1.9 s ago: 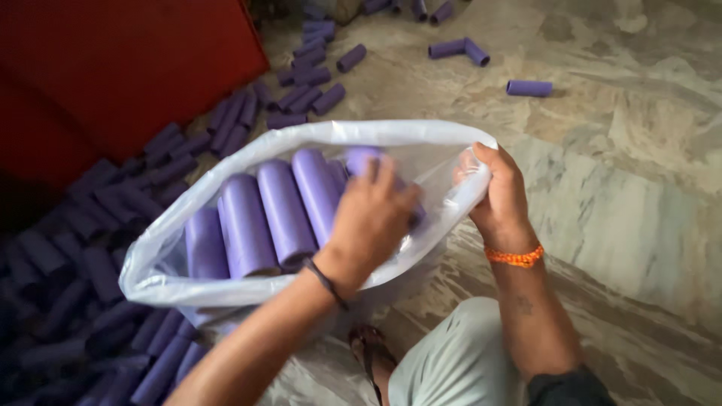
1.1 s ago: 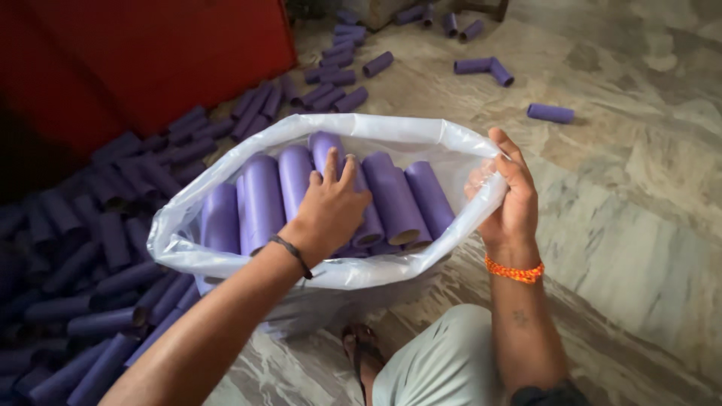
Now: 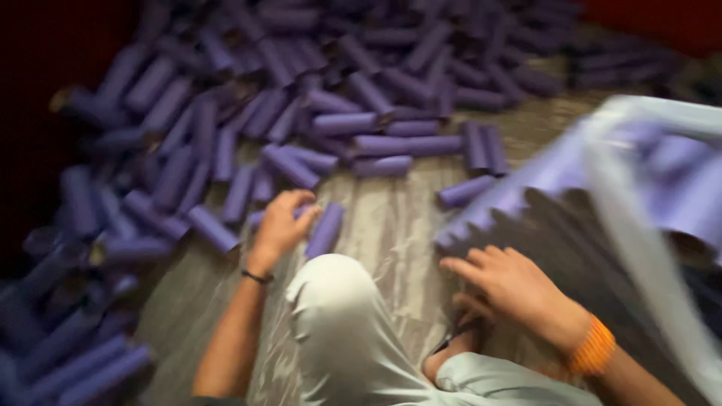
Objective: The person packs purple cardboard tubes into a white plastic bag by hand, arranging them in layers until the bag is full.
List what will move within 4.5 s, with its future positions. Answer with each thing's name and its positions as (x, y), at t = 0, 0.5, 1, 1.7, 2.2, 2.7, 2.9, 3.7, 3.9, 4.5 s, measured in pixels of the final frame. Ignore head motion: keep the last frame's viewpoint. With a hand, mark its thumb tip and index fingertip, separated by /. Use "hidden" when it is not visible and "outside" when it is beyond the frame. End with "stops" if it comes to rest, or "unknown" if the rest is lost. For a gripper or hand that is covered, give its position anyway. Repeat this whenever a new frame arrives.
bunch of purple cardboard tubes: hidden (300, 217) (300, 217) (254, 284) (238, 302) (280, 243) (271, 291) (224, 233) (310, 199) (324, 165)
bunch of purple cardboard tubes: (325, 230) (325, 230) (318, 173) (289, 142) (293, 173) (284, 155) (298, 157) (387, 167) (419, 117) (397, 72)
left hand: (318, 209)/(310, 197) (277, 295)/(268, 285) (295, 197)/(256, 187) (230, 281)/(228, 277) (216, 302)/(214, 293) (269, 262)/(254, 253) (250, 303)/(231, 298) (204, 237)/(203, 234) (266, 199)/(277, 193) (277, 152)/(289, 146)
right hand: (461, 300)/(444, 261) (367, 225)/(342, 207) (342, 185)/(332, 164) (318, 155)/(321, 144) (316, 178)/(305, 188) (306, 169)/(297, 171) (326, 168)/(316, 173) (413, 164)/(409, 162) (437, 135)/(435, 133) (414, 95)/(424, 88)

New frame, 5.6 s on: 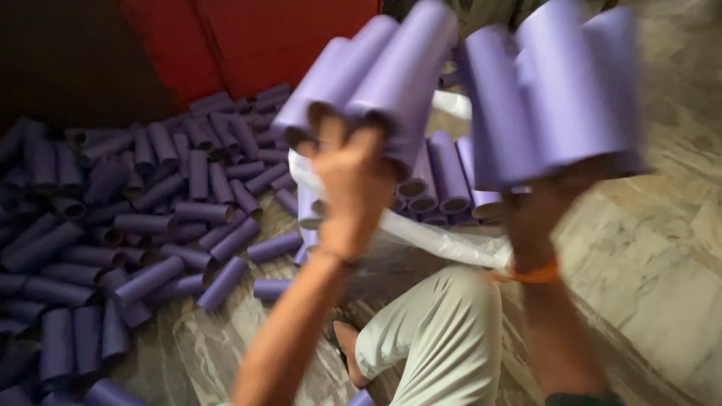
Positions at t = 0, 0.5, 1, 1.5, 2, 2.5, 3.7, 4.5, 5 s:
white plastic bag: (406, 237) (406, 237) (392, 217) (386, 212) (391, 212) (400, 210) (394, 176) (404, 168) (397, 169)
purple cardboard tube: hidden (519, 128) (521, 83) (471, 118) (471, 118) (471, 118) (497, 134) (464, 116) hidden
purple cardboard tube: hidden (432, 93) (432, 93) (432, 93) (432, 93) (432, 93) (432, 93) (494, 100) hidden
purple cardboard tube: hidden (393, 91) (393, 91) (393, 91) (393, 91) (393, 91) (393, 91) (393, 91) (350, 94)
left hand: (383, 158)/(384, 139) (339, 196)/(339, 158) (310, 100)/(300, 129) (306, 102)/(299, 116) (304, 84)/(296, 78) (288, 155)/(294, 153) (534, 171)/(527, 174) (519, 162)/(528, 126) (256, 102)/(259, 101)
right hand: (475, 193)/(478, 169) (565, 174)/(602, 140) (514, 70)/(527, 33) (495, 139)/(486, 133) (492, 103)/(494, 97) (544, 151)/(527, 147) (564, 96)/(571, 70) (564, 95)/(571, 72) (369, 119)/(346, 85)

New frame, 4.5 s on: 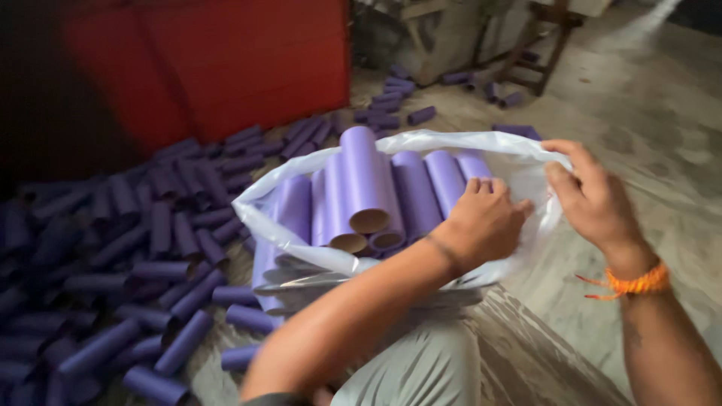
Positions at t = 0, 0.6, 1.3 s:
white plastic bag: (389, 231) (374, 245) (308, 321)
purple cardboard tube: (363, 178) (325, 180) hidden
left hand: (507, 231)/(512, 193) (231, 173)/(235, 170) unknown
right hand: (547, 167)/(550, 143) (348, 199)/(321, 168) (256, 313)/(219, 285)

